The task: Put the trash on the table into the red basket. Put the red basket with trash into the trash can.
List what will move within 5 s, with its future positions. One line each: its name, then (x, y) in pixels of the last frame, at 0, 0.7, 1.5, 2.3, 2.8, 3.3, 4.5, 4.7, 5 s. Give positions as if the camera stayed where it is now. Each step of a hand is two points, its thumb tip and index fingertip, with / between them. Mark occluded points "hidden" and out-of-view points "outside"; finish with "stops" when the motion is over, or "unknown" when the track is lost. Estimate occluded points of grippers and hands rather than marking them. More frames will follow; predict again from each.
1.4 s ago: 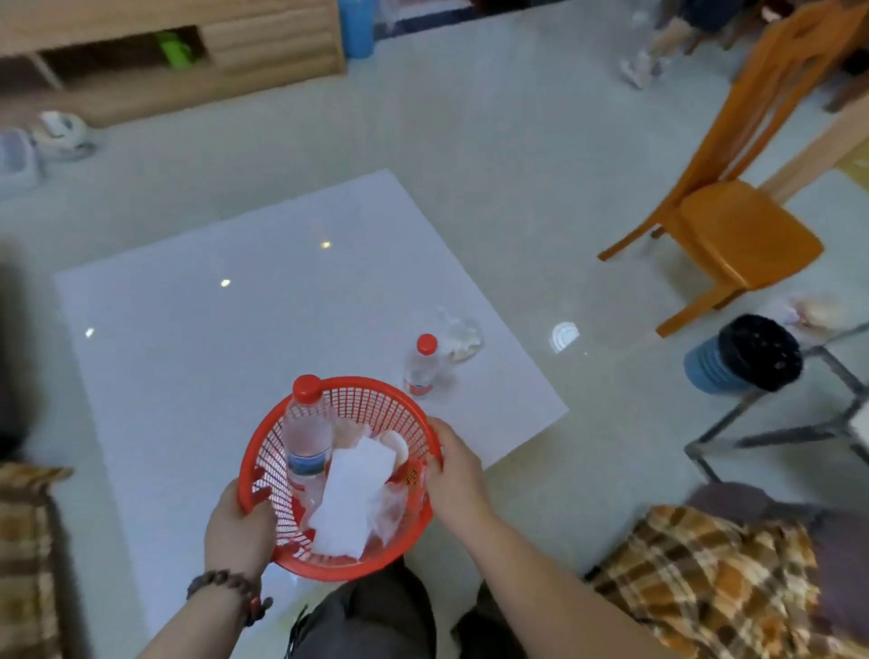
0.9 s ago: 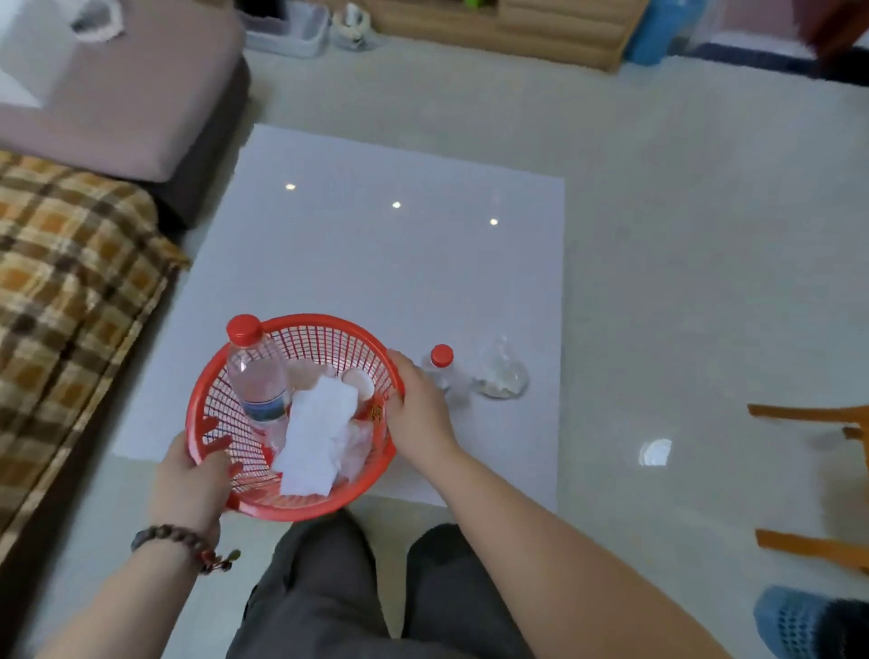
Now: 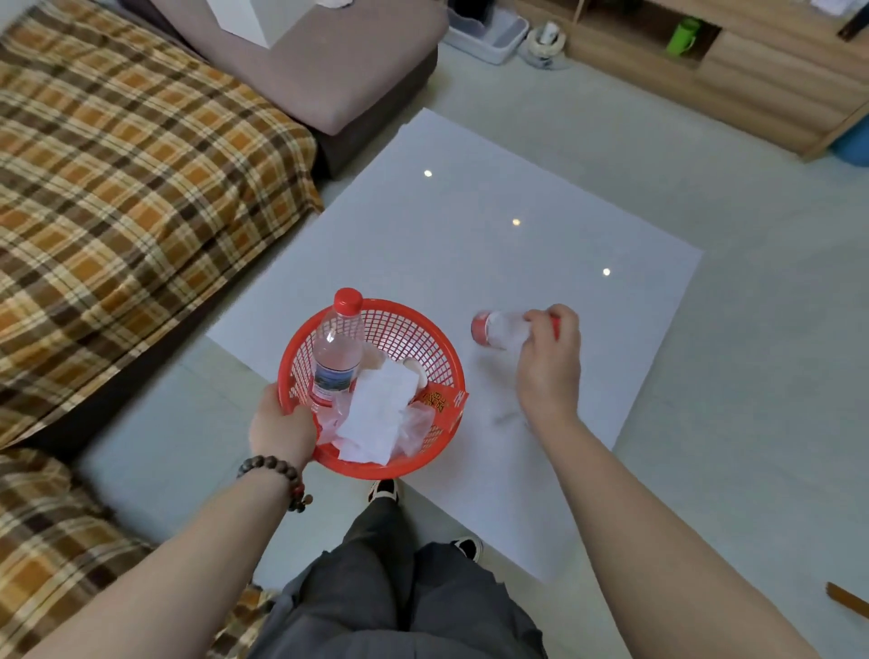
red plastic basket: (371, 390) (411, 388) (391, 382) (390, 379) (435, 346) (459, 353) outside outside outside
clear bottle with red label: (513, 329) (417, 366) (407, 378) (406, 374) (449, 320) (469, 328) outside outside outside
crumpled clear plastic bag: (545, 411) (545, 411) (545, 411) (547, 371) (460, 360) (472, 378) outside outside outside
left hand: (301, 402)/(303, 388) (339, 368)/(341, 360) (336, 377)/(330, 368) (334, 372)/(330, 362) (364, 343)/(363, 330) (385, 339)/(391, 321) (631, 647)/outside outside outside
right hand: (536, 331)/(526, 317) (474, 309)/(464, 305) (542, 391)/(568, 362) (562, 381)/(563, 365) (451, 389)/(462, 350) (446, 382)/(489, 318) outside outside outside

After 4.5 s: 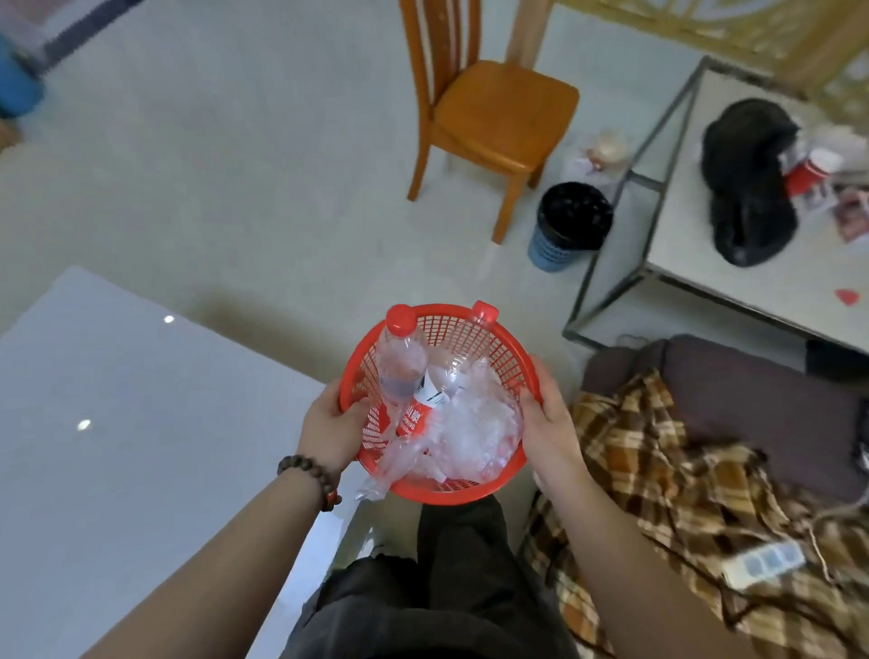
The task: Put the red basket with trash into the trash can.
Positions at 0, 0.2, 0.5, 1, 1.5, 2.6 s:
red plastic basket: (440, 404) (511, 390) (587, 350) (622, 289) (597, 222) (546, 282)
clear bottle with red label: (437, 380) (513, 368) (588, 331) (625, 273) (604, 209) (546, 276)
crumpled clear plastic bag: (468, 428) (532, 418) (606, 377) (638, 315) (605, 240) (548, 294)
left hand: (367, 396)/(374, 383) (442, 368)/(449, 357) (520, 325)/(527, 317) (566, 263)/(570, 262) (554, 195)/(557, 197) (518, 265)/(514, 269)
right hand: (523, 379)/(524, 353) (597, 385)/(600, 358) (665, 355)/(677, 324) (692, 297)/(695, 273) (647, 237)/(650, 228) (576, 291)/(581, 285)

